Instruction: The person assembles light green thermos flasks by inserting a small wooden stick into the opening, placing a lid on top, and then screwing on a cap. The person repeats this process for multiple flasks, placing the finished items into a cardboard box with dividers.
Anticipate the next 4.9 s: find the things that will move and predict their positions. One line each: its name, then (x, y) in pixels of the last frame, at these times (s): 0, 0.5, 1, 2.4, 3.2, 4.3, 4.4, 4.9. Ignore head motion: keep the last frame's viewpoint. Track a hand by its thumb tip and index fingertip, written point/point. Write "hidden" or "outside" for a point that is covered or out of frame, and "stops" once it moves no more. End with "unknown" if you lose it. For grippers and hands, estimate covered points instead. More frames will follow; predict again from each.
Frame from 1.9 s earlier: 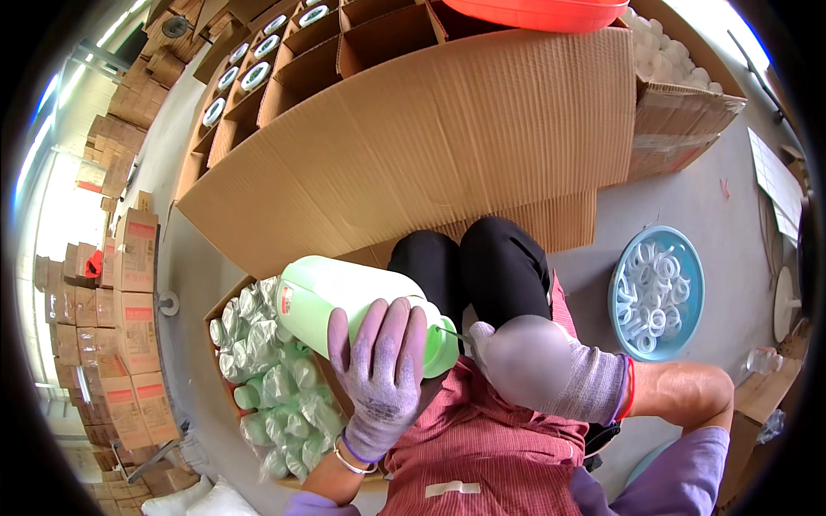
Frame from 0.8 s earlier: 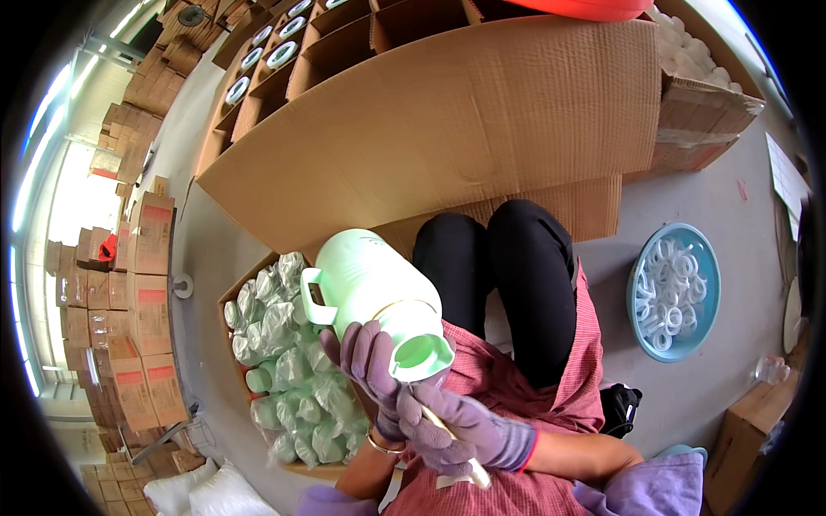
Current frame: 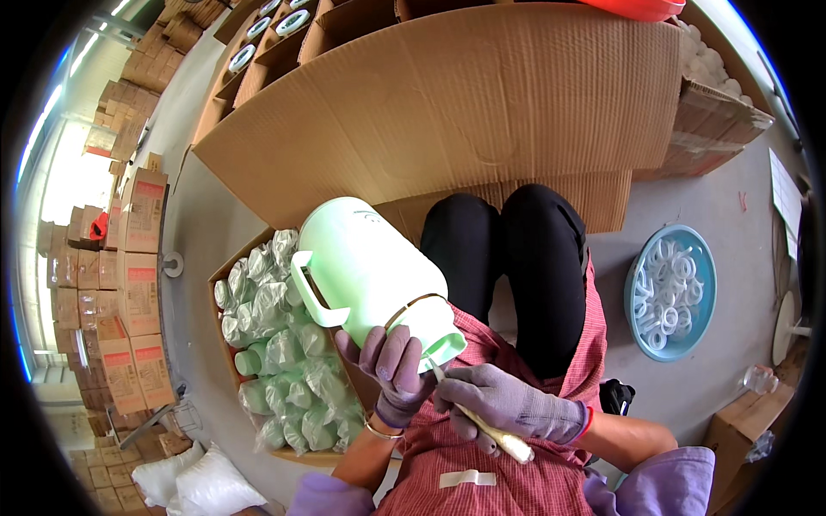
light green thermos flask: (374, 277) (375, 278) (348, 300) (463, 214) (464, 390) (458, 369) stops
small knife with pale handle: (484, 421) (462, 401) (571, 24) outside stops
green flask base with black plug: hidden hidden hidden (545, 48) (491, 298) (440, 163) (460, 174) outside
left hand: (449, 355)/(415, 341) (436, 364)/(403, 336) (415, 325)/(328, 288) (392, 374)/(380, 303) (437, 277)/(474, 240) (431, 272)/(423, 174) (461, 279)/(447, 187) (456, 251)/(455, 216)
right hand: (443, 383)/(442, 412) (442, 362)/(442, 390) (579, 68)/(582, 52) (626, 158)/(569, 110) (490, 364)/(480, 339) (479, 207)/(447, 159) (489, 214)/(461, 161) outside

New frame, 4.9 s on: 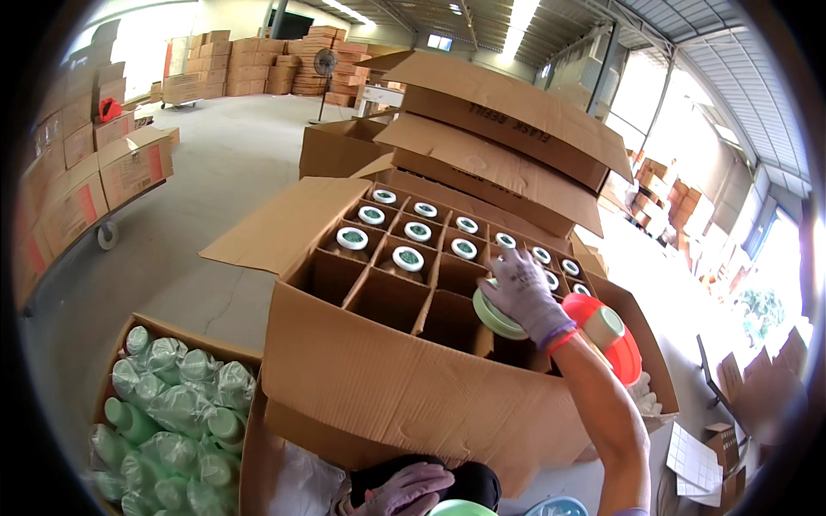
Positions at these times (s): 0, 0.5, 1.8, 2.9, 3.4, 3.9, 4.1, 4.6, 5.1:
light green thermos flask: (462, 510) (462, 510) (462, 510) outside outside outside outside outside outside
green flask base with black plug: (501, 311) (509, 308) (509, 308) (509, 308) (509, 308) (508, 308) (475, 306) (475, 503) outside
silver glass flask liner: (408, 259) (410, 255) (447, 479) outside outside outside outside hidden hidden
left hand: (444, 495)/(457, 478) (387, 459)/(397, 443) (380, 446)/(407, 425) outside outside/(333, 489) outside (424, 450)/(437, 427) outside outside
right hand: (485, 288)/(493, 270) (402, 265)/(404, 230) (488, 512)/(486, 476) outside outside (512, 306)/(504, 276) (483, 332)/(479, 289) (477, 494)/(464, 477) outside/(429, 510)

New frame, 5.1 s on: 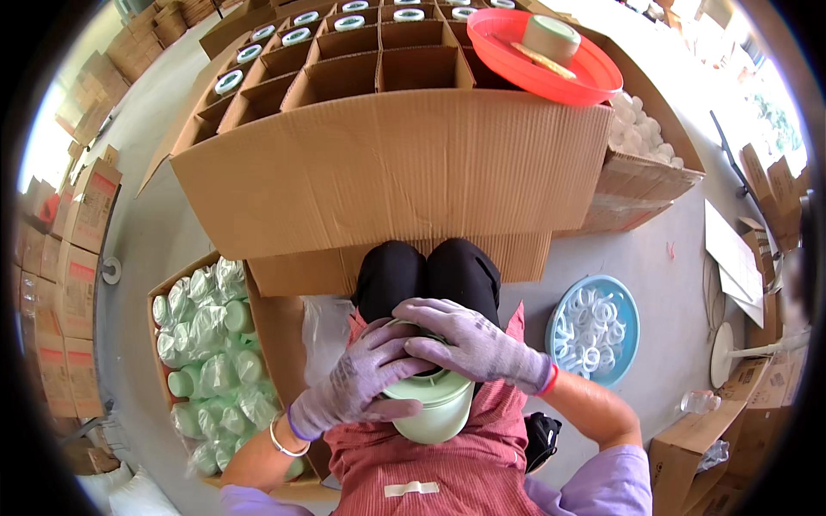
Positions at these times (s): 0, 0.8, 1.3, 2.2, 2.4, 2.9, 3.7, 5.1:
light green thermos flask: (432, 410) (460, 427) (469, 397) (482, 356) (467, 351) (392, 320) (362, 312) (347, 317)
green flask base with black plug: (429, 365) (521, 421) (538, 370) (543, 321) (534, 319) (466, 308) (415, 292) (418, 306)
red-handled tool: hidden hidden hidden hidden hidden (546, 63) (535, 76) (470, 351)
left hand: (424, 409)/(434, 359) (437, 388)/(440, 382) (427, 374)/(434, 360) (421, 321)/(438, 310) (416, 310)/(427, 305) (337, 278)/(344, 268) (312, 277)/(321, 278) (336, 287)/(341, 272)
right hand: (414, 342)/(402, 312) (523, 420)/(514, 369) (530, 361)/(515, 322) (550, 315)/(532, 252) (549, 284)/(520, 244) (523, 218)/(529, 177) (543, 72)/(540, 68) (451, 319)/(437, 312)

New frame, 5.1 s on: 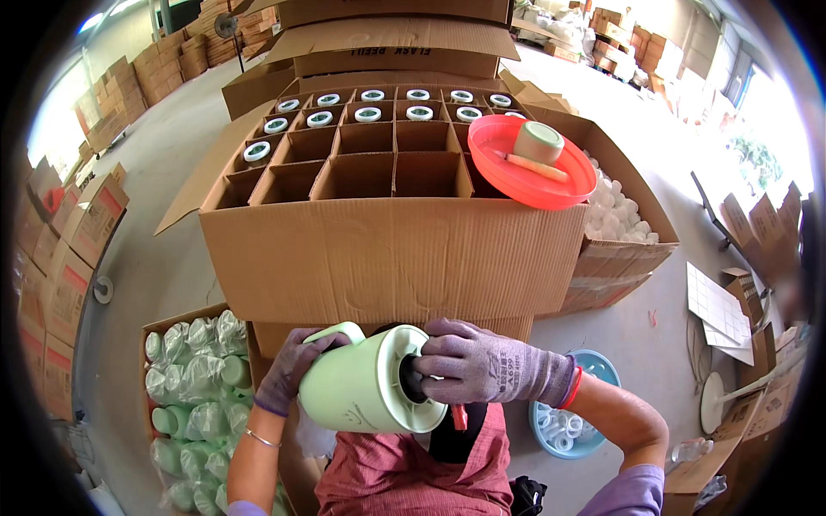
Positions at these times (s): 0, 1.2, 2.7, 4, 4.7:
light green thermos flask: (359, 382) (330, 358) (362, 370) (350, 350) (328, 339)
light green cup cap: (538, 144) (538, 144) (538, 144) (532, 144) (433, 355)
red-handled tool: (458, 414) (543, 183) stops
white plastic stopper: hidden hidden (525, 345) (430, 354) hidden
left hand: (341, 358)/(345, 346) (316, 382)/(302, 342) (333, 410)/(342, 393) (334, 402)/(341, 382) (332, 398)/(329, 379)
right hand: (442, 389)/(431, 382) (558, 231)/(560, 226) (515, 360)/(532, 315) (525, 145)/(542, 114) (421, 405)/(446, 333)

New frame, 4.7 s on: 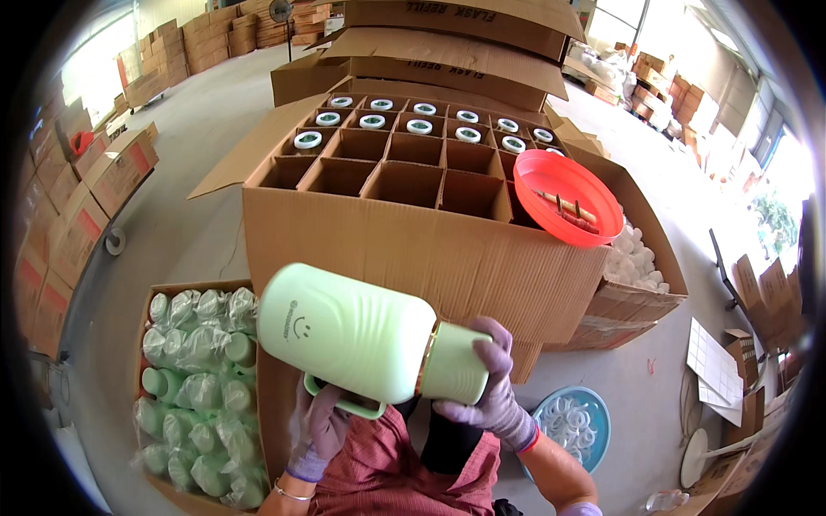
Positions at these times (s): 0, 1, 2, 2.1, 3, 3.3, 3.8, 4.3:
light green thermos flask: (355, 333) (433, 416) (414, 458) (414, 458) (414, 458) (414, 458) (414, 458) (421, 449)
light green cup cap: (457, 362) (453, 332) (425, 401) stops
clear plastic bag: hidden (283, 399) (208, 304) (236, 273) (479, 278) (452, 369) (431, 424) (425, 433)
left hand: (344, 391)/(345, 372) (395, 413)/(405, 382) (187, 299)/(189, 280) (184, 259)/(200, 233) (388, 357)/(397, 341) (378, 424)/(380, 387) (334, 511)/(346, 500) (380, 463)/(371, 450)
right hand: (433, 409)/(472, 343) (504, 300)/(460, 314) (350, 345)/(340, 300) (299, 337)/(296, 277) (511, 354)/(514, 339) (474, 451)/(479, 447) (454, 514)/(453, 502) (458, 510)/(455, 502)

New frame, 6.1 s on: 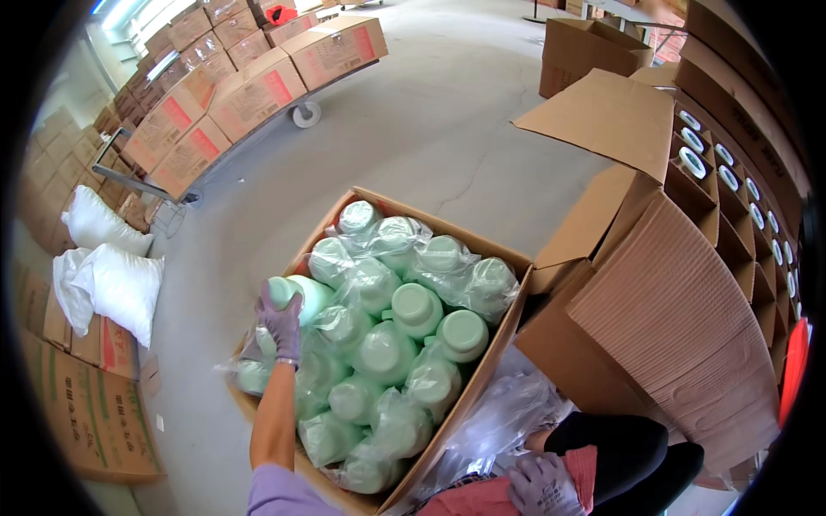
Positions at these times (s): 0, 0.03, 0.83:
light green thermos flask with cap: (301, 297) (297, 297) outside
left hand: (300, 301)/(262, 281) (294, 304)/(253, 283) (638, 502)/(656, 465)
right hand: (513, 489)/(512, 471) (511, 490)/(511, 471) outside/(666, 499)

